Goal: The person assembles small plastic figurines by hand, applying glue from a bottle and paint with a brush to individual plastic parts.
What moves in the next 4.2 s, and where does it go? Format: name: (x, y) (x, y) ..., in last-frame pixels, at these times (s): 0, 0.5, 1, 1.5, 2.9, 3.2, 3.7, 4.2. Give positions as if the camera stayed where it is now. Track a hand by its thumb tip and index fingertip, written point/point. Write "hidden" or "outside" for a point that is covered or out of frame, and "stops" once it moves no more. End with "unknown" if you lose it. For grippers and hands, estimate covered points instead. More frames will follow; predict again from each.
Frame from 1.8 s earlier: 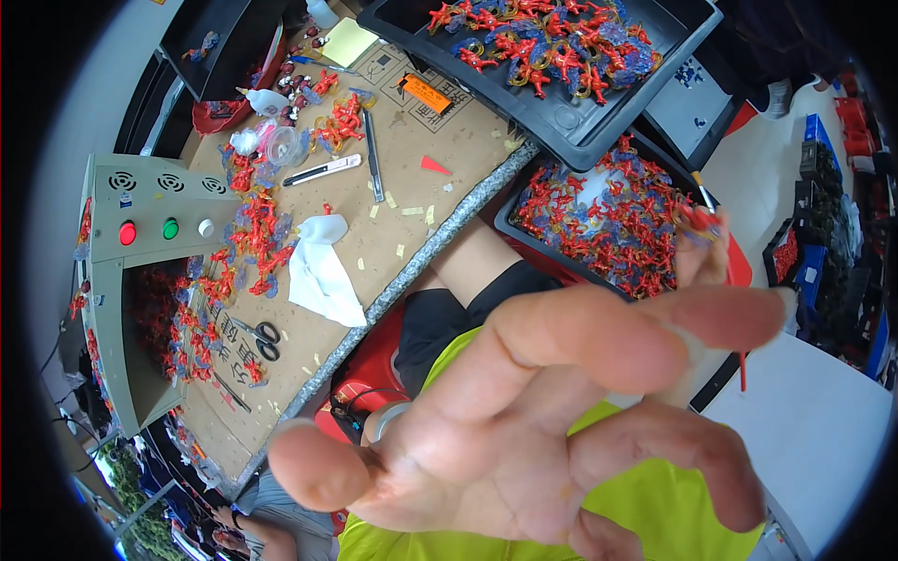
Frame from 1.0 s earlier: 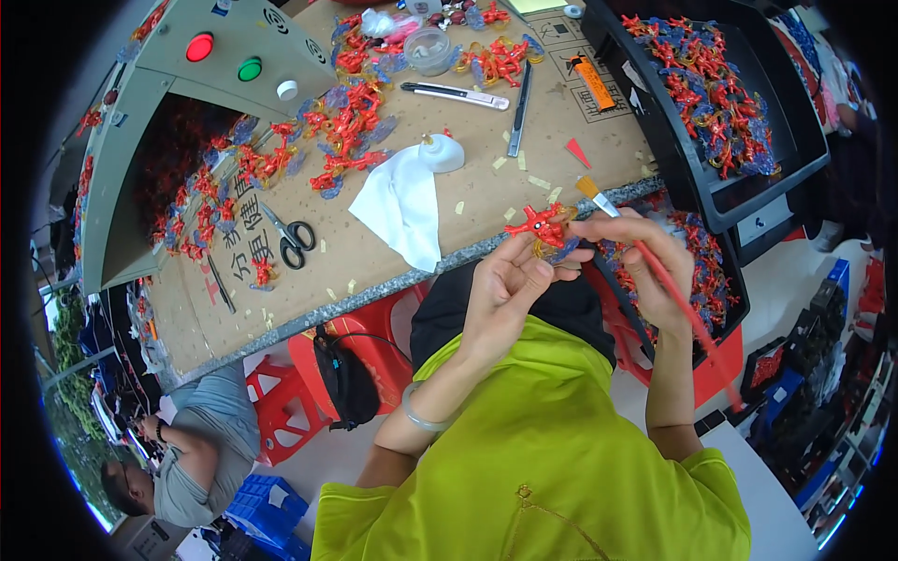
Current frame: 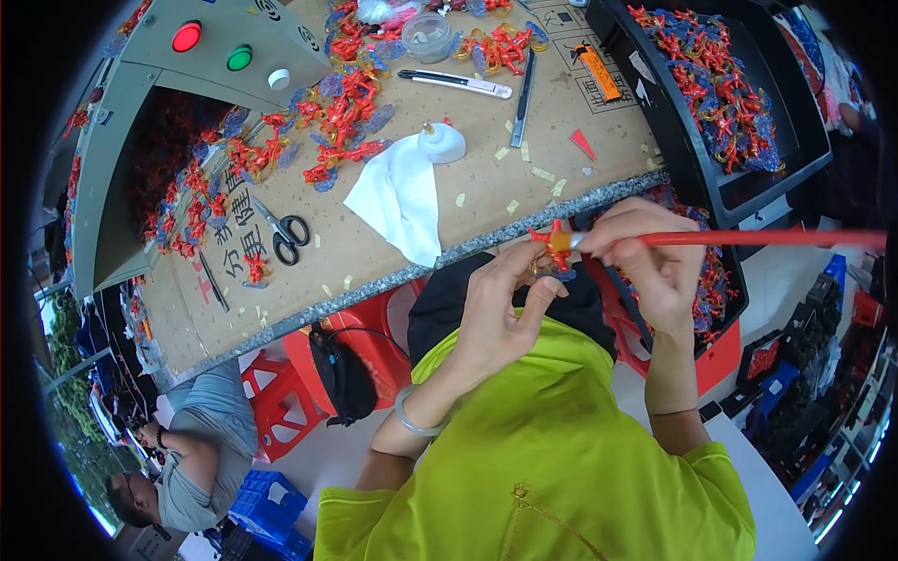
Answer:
red figurine with amber and blue base: (553, 251) (557, 259) (552, 260) (545, 251) (577, 270) (559, 238) (555, 245) (558, 251)
red-handled paintbrush: (695, 238) (669, 277) (671, 281) (677, 291) (675, 267) (677, 289) (678, 287) (715, 279)
left hand: (556, 280)/(552, 252) (551, 281)/(536, 227) (549, 284)/(526, 227) (533, 273)/(523, 224) (550, 268)/(586, 252) (555, 273)/(552, 232) (556, 281)/(547, 238) (559, 288)/(547, 247)
right hand: (608, 241)/(597, 243) (572, 249)/(602, 237) (572, 243)/(611, 238) (581, 242)/(611, 238) (597, 249)/(638, 237) (602, 237)/(643, 241) (621, 217)/(629, 212) (598, 268)/(590, 261)

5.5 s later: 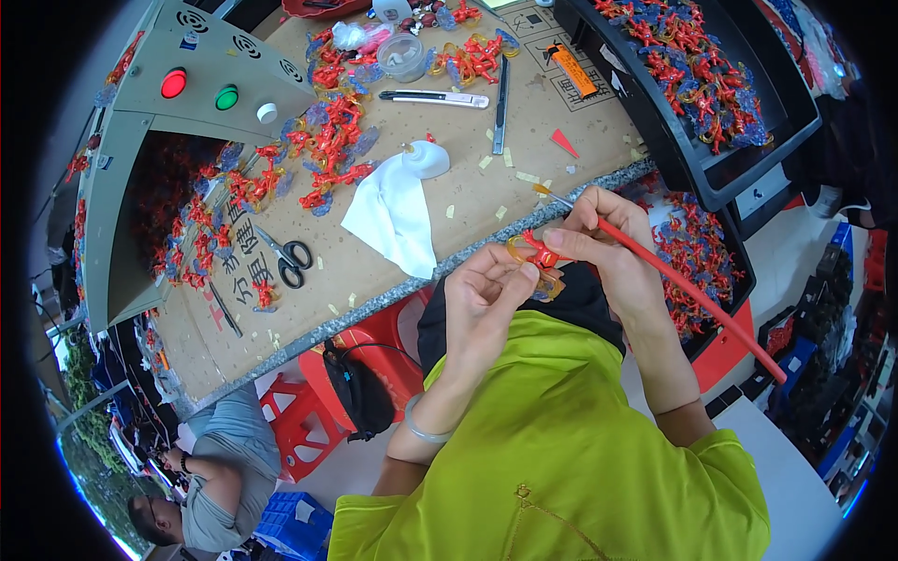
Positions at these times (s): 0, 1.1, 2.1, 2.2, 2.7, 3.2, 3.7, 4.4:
red figurine with amber and blue base: (540, 261) (364, 281) (402, 269) (404, 269) (407, 271) (405, 273) (396, 268) (396, 266)
red-handled paintbrush: (666, 272) (449, 84) (441, 93) stops
white glue bottle with yellow nozzle: (427, 158) (427, 158) (510, 256) (520, 250) (513, 259) (509, 269) (525, 263) (508, 265)
left hand: (533, 268)/(536, 264) (361, 291)/(349, 265) (410, 280)/(396, 248) (416, 283)/(398, 248) (418, 287)/(403, 253) (416, 289)/(401, 255) (407, 284)/(380, 246) (403, 279)/(379, 240)
right hand: (550, 232)/(590, 229) (515, 119)/(518, 95) (503, 281)/(514, 237) (508, 278)/(520, 234) (500, 281)/(501, 238) (490, 289)/(498, 245) (503, 284)/(510, 238) (488, 285)/(498, 240)

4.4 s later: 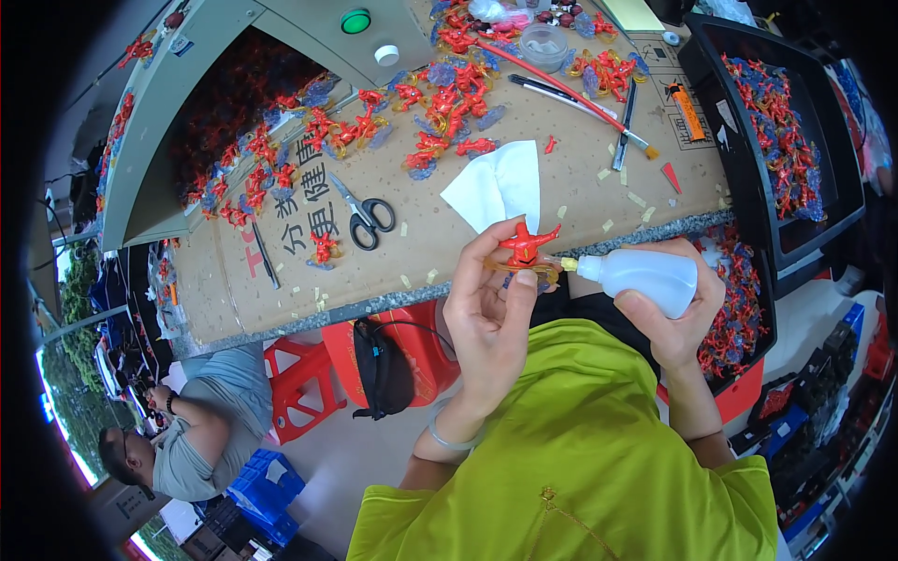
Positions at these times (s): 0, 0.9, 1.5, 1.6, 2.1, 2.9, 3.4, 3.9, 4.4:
red figurine with amber and blue base: (523, 254) (521, 253) (510, 268) (507, 266) (530, 265) (531, 266) (537, 264) stops
white glue bottle with yellow nozzle: (644, 279) (646, 283) (589, 167) stops
left hand: (528, 269)/(510, 223) (524, 269)/(511, 223) (512, 285)/(497, 233) (506, 284)/(478, 232) (528, 282)/(492, 240) (528, 286)/(507, 238) (531, 286)/(514, 235) (534, 285)/(514, 239) (534, 287)/(518, 244)
right hand: (618, 293)/(634, 253) (614, 304)/(632, 255) (578, 180)/(582, 147) (578, 183)/(581, 148) (560, 270)/(547, 257) (546, 277)/(555, 277) (551, 278)/(560, 280) (556, 279)/(566, 283) (555, 284)/(570, 286)

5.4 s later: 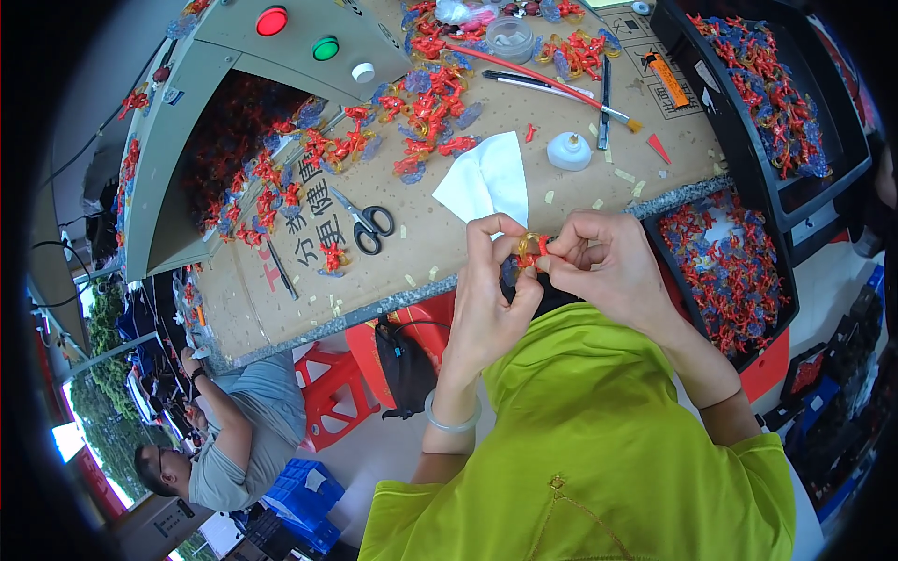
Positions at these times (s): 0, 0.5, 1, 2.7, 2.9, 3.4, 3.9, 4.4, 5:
red figurine with amber and blue base: (526, 254) (525, 255) (524, 253) (508, 238) (507, 237) (516, 235) stops
white glue bottle with yellow nozzle: (568, 151) (568, 151) (568, 151) (568, 151) (575, 158) (646, 253) (654, 248) (640, 260) (632, 263)
left hand: (521, 272)/(513, 232) (521, 275)/(511, 236) (525, 270)/(503, 231) (496, 267)/(506, 215) (491, 269)/(503, 215) (490, 264)/(515, 213) (499, 260)/(521, 210) stops
right hand: (547, 266)/(562, 266) (546, 269)/(561, 270) (546, 262)/(554, 265) (572, 177)/(583, 131) (570, 176)/(576, 137) (630, 274)/(637, 234) (643, 264)/(645, 220) (614, 280)/(630, 228) (606, 283)/(626, 233)

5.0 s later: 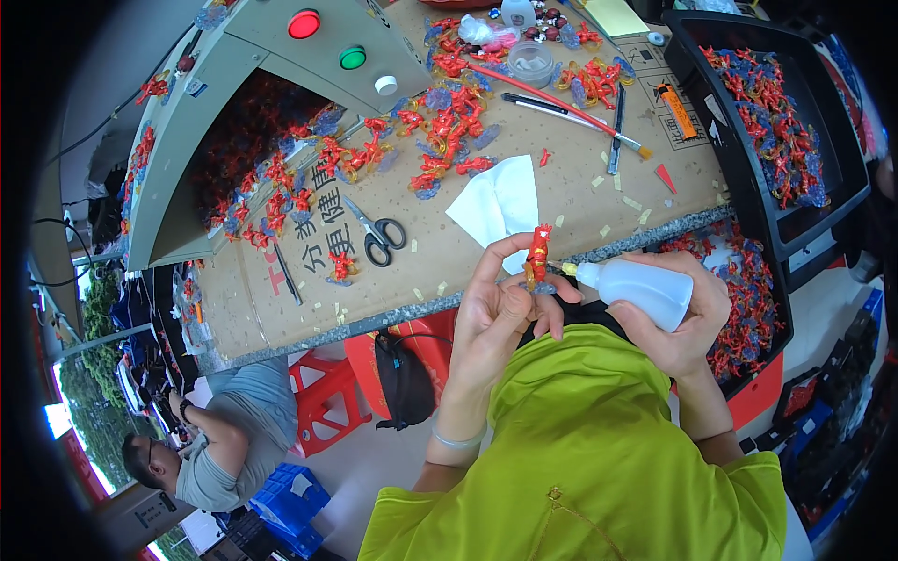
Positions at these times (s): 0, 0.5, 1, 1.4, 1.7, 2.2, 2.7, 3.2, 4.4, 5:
red figurine with amber and blue base: (537, 259) (538, 260) (538, 260) (539, 260) (535, 258) (500, 248) (497, 246) (543, 251) (568, 275) (563, 283)
white glue bottle with yellow nozzle: (640, 289) (643, 290) (642, 289) (639, 281) (637, 275) (583, 192) (565, 178) stops
right hand: (614, 306)/(635, 260) (619, 306)/(637, 261) (616, 307)/(637, 262) (618, 294)/(633, 257) (617, 289)/(632, 253) (569, 211)/(570, 177) (589, 213)/(611, 175) (573, 271)/(564, 237) (585, 266)/(570, 259) (574, 276)/(568, 275)

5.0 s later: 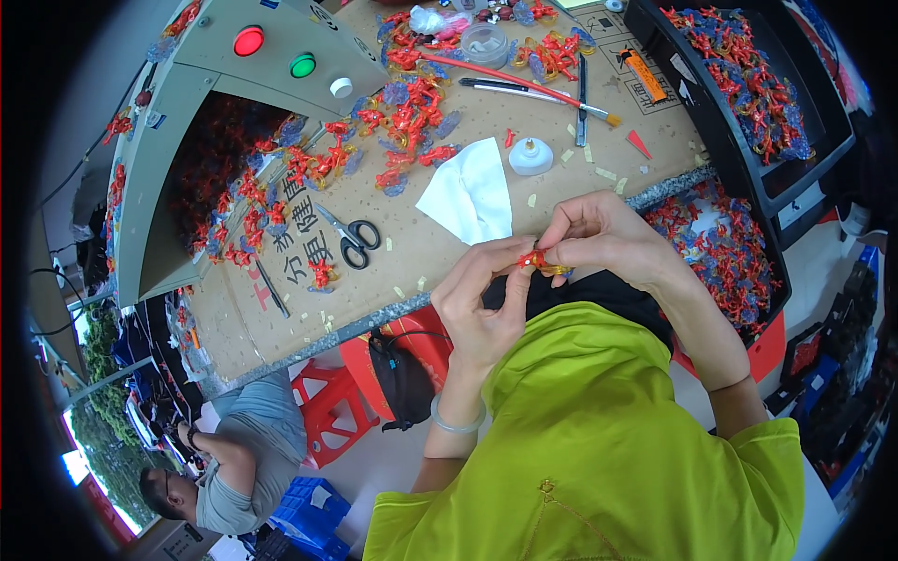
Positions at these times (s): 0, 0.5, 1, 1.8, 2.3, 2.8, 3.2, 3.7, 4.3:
red figurine with amber and blue base: (540, 262) (537, 263) (533, 267) (548, 267) (561, 264) hidden hidden hidden hidden
red figurine with amber and blue base: hidden hidden hidden hidden hidden hidden (745, 229) (754, 266) (579, 255)
left hand: (525, 259)/(521, 248) (522, 260)/(521, 253) (516, 263)/(519, 250) (529, 263)/(527, 254) (534, 265)/(534, 240) (644, 267)/(656, 235) (688, 282)/(705, 263) (711, 293)/(702, 252) (573, 271)/(586, 245)
right hand: (551, 254)/(545, 254) (544, 258)/(545, 257) (545, 268)/(540, 260) (559, 265)/(551, 257) (585, 295)/(564, 255) (836, 218)/(836, 206) (743, 232)/(753, 231) (748, 277)/(763, 268) (648, 261)/(651, 241)

